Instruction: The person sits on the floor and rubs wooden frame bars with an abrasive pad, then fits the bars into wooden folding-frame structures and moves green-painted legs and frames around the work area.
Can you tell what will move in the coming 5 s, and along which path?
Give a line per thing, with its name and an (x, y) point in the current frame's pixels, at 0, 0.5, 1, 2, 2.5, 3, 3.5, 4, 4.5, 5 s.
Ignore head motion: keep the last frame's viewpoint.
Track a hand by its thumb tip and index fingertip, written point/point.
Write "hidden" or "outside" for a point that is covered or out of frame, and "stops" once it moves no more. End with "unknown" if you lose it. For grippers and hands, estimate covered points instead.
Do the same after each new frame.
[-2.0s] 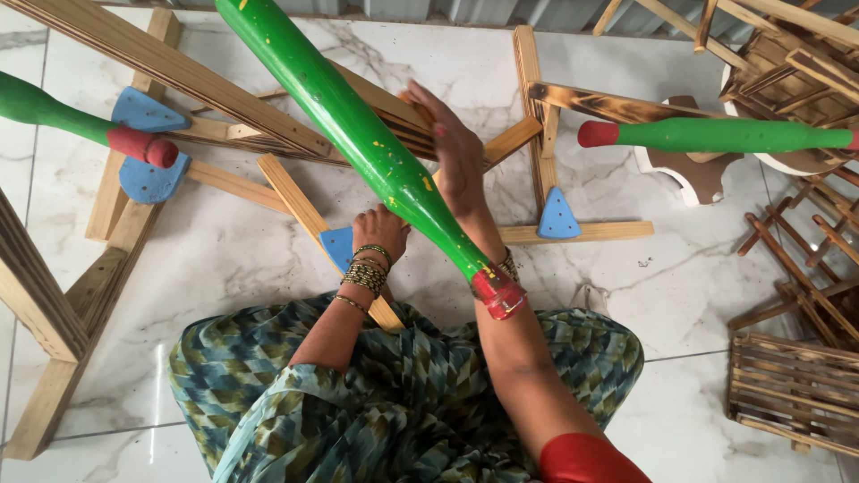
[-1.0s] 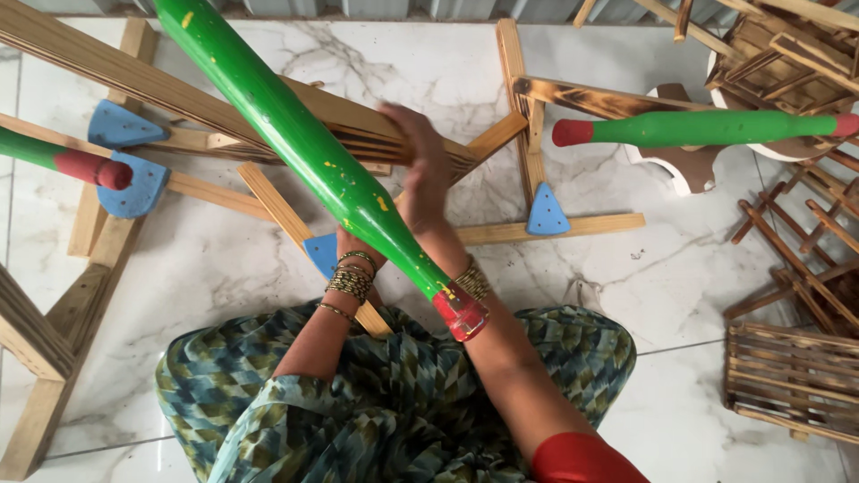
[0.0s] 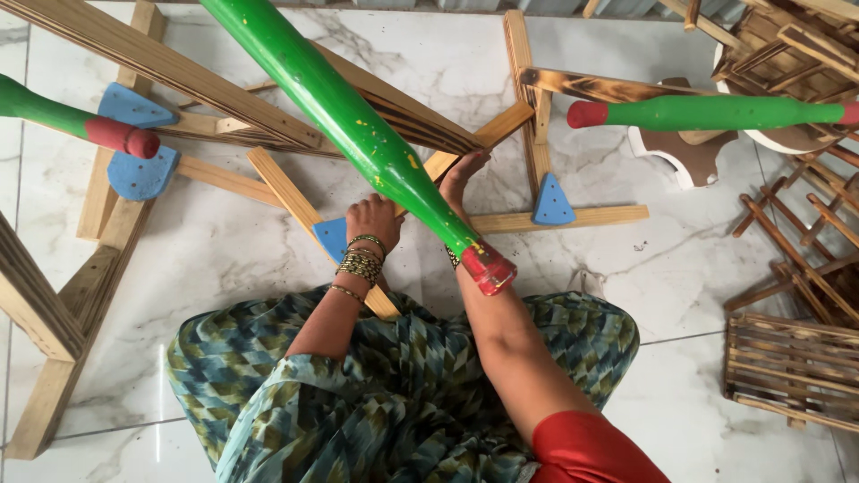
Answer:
wooden walker frame with glossy, yellow-flecked green handle: (383, 110) (386, 113) (387, 111) (381, 108) (382, 108) (391, 103) (369, 103) (368, 120) (356, 123) (346, 132)
small brown abrasive pad: hidden hidden (483, 157) (433, 113) (453, 122) (440, 117) (394, 98) (428, 112) (475, 135) (481, 141)
right hand: (472, 139)/(497, 133) (486, 159)/(488, 160) (491, 148)/(490, 138) (444, 127)/(446, 111) (452, 143)/(460, 127) (449, 105)/(433, 104) (415, 114)/(395, 106) (435, 115)/(423, 112) (462, 121)/(463, 123) (478, 129)/(472, 125)

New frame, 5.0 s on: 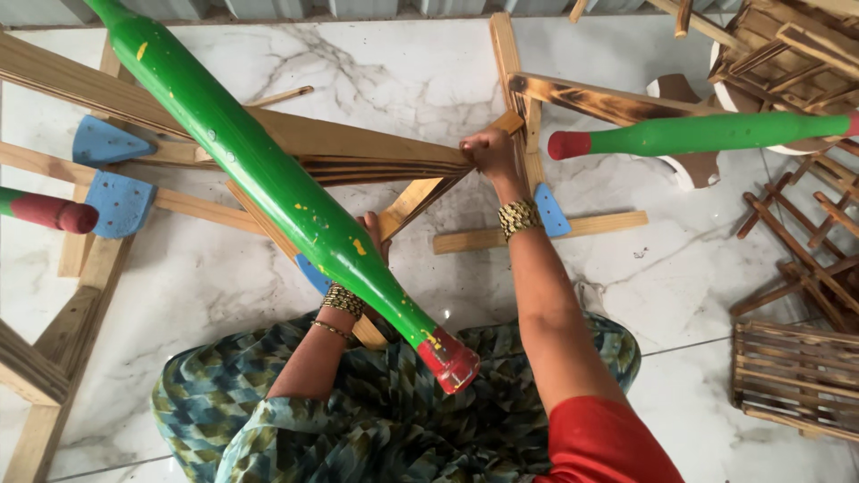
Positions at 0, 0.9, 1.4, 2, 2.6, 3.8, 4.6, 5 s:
wooden walker frame with glossy, yellow-flecked green handle: (329, 148) (343, 133) (357, 126) (371, 126) (370, 120) (369, 116) (376, 115) (355, 123)
small brown abrasive pad: (468, 150) (436, 144) hidden hidden hidden (395, 231) (459, 174) (391, 136)
left hand: (388, 242)/(377, 225) (386, 228)/(377, 209) (381, 219)/(377, 218) (333, 201)/(346, 171) (363, 203)/(367, 188) (372, 205)/(376, 192) (392, 241)/(370, 213) (384, 240)/(371, 228)
right hand: (465, 138)/(459, 134) (435, 162)/(441, 146) (387, 210)/(394, 198) (366, 226)/(357, 221) (431, 211)/(435, 197) (392, 217)/(402, 212) (456, 152)/(459, 147) (410, 136)/(390, 131)

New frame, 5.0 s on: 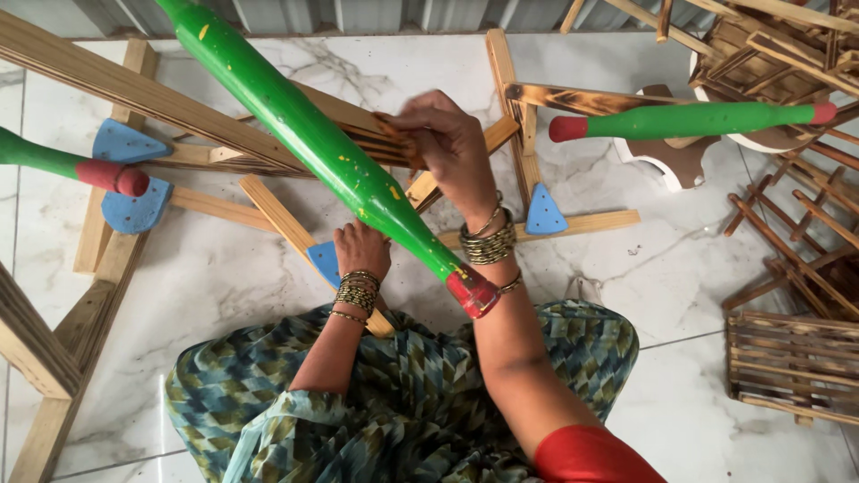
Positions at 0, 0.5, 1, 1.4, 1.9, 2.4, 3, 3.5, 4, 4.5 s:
wooden walker frame with glossy, yellow-flecked green handle: (360, 131) (362, 136) (387, 129) (418, 158) (475, 156) (381, 94) (349, 123) (309, 184) (338, 146) (310, 148)
small brown abrasive pad: (400, 134) (427, 144) (453, 157) hidden hidden hidden hidden (380, 202) hidden hidden
left hand: (387, 244)/(374, 232) (382, 247)/(375, 234) (380, 246)/(373, 221) (372, 240)/(372, 220) (369, 215)/(372, 193) (318, 159)/(333, 144) (328, 202)/(340, 193) (270, 219)/(282, 149) (285, 153)/(313, 90) (282, 175)/(307, 105)
right hand: (417, 135)/(399, 129) (441, 154)/(423, 142) (456, 153)/(438, 142) (410, 155)/(415, 140) (446, 131)/(465, 111) (381, 119)/(418, 93) (362, 173)/(391, 152) (327, 233)/(377, 171) (395, 201)/(397, 158) (351, 115)/(348, 83)

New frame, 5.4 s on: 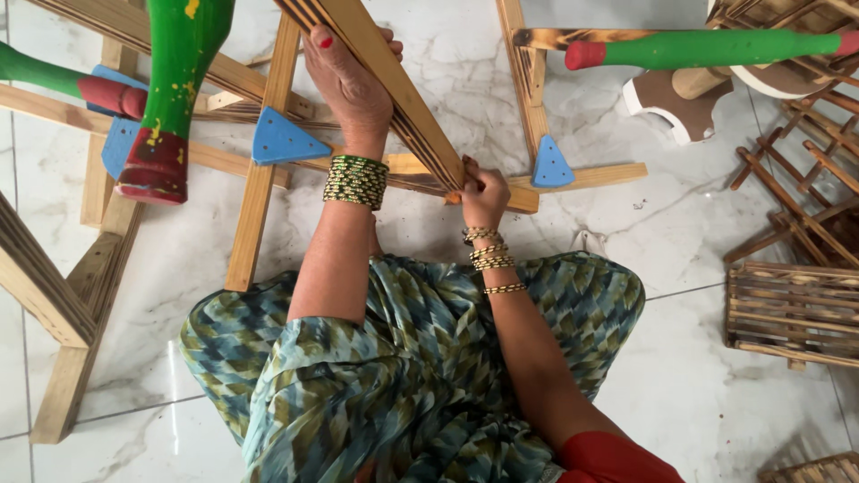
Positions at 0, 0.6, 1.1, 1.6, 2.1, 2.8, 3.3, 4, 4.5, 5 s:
wooden walker frame with glossy, yellow-flecked green handle: (383, 87) (383, 88) (380, 65) (398, 70) (403, 69) (408, 86) (411, 88) (339, 105) (350, 119) (326, 101)
small brown abrasive pad: (463, 181) (484, 184) (447, 119) (449, 175) (422, 154) hidden hidden (379, 90) (452, 164) (440, 190)
left hand: (315, 40)/(352, 26) (314, 49)/(357, 31) (319, 27)/(351, 17) outside outside (340, 11)/(370, 8) (345, 29)/(382, 27) (301, 112)/(332, 87) (325, 73)/(317, 73) (210, 13)/(270, 9)
right hand: (468, 167)/(466, 153) (503, 183)/(499, 175) (448, 134)/(447, 126) (451, 170)/(458, 165) (433, 152)/(428, 144) (372, 144)/(390, 144) (449, 202)/(450, 199) (398, 111)/(387, 98) (467, 158)/(458, 153) (453, 174)/(446, 169)

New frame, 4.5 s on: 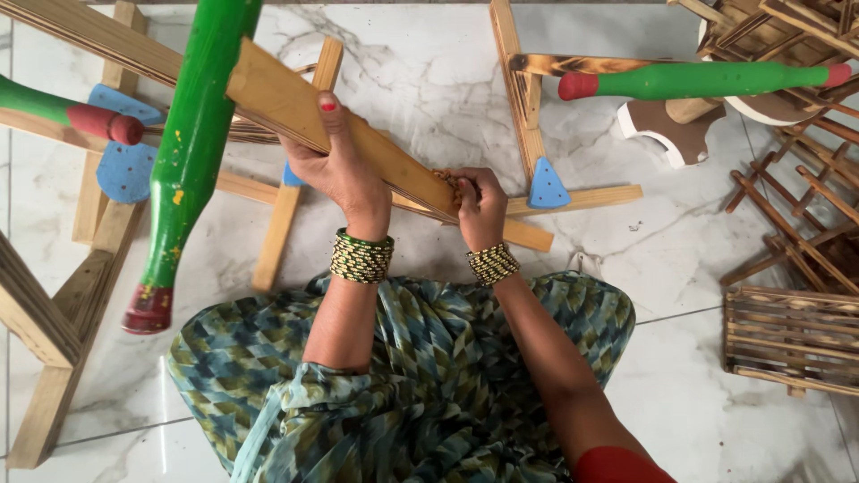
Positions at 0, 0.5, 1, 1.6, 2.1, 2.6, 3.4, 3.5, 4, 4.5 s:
wooden walker frame with glossy, yellow-flecked green handle: (349, 141) (325, 123) (271, 179) (260, 190) (251, 220) (253, 197) (256, 197) (254, 199) (254, 215) (253, 176)
small brown abrasive pad: (450, 185) (438, 210) (400, 173) (389, 186) (344, 103) (425, 202) (448, 225) (430, 201) (388, 163) hidden
left hand: (325, 96)/(317, 96) (213, 38)/(273, 35) (209, 182)/(270, 147) (200, 204)/(263, 161) (185, 249)/(244, 192) (187, 210)/(253, 169) (184, 210)/(247, 170) (183, 216)/(247, 173) (176, 237)/(238, 187) (172, 176)/(241, 145)
right hand: (464, 179)/(456, 174) (450, 195)/(443, 189) (410, 179)/(404, 177) (403, 204)/(406, 204) (335, 94)/(328, 81) (434, 215)/(433, 213) (448, 225)/(452, 228) (429, 201)/(435, 206) (391, 157)/(380, 149) (482, 291)/(486, 283)

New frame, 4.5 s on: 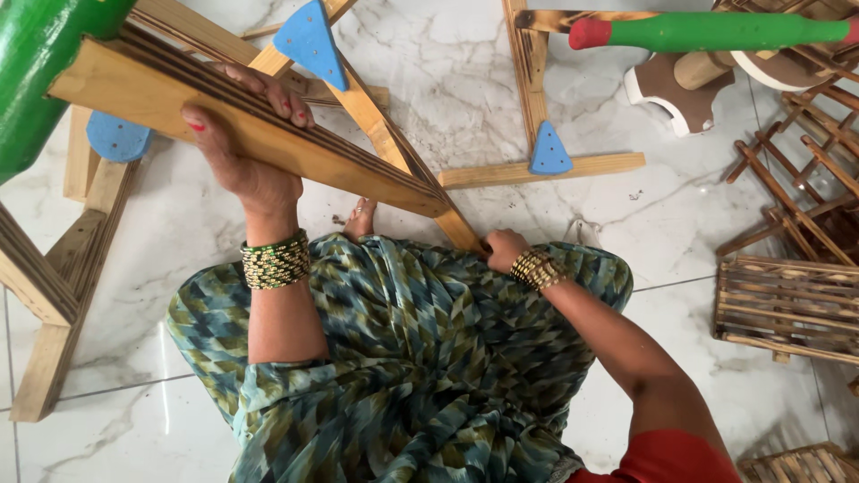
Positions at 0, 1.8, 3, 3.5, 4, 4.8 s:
wooden walker frame with glossy, yellow-flecked green handle: (262, 127) (480, 33) (536, 34) stops
pale wooden walker frame with triangular blue plate: (195, 30) (195, 30) (168, 17) (241, 57) (254, 48) (347, 4)
wooden walker frame with matte green handle and rounded blue plate: (78, 247) (78, 247) (78, 247) (126, 220) (147, 228) (106, 268)
right hand: (481, 259)/(485, 252) (505, 206)/(520, 191) (516, 197)/(545, 188) (520, 189)/(555, 174) (318, 151)/(336, 96) (378, 96)/(398, 62)

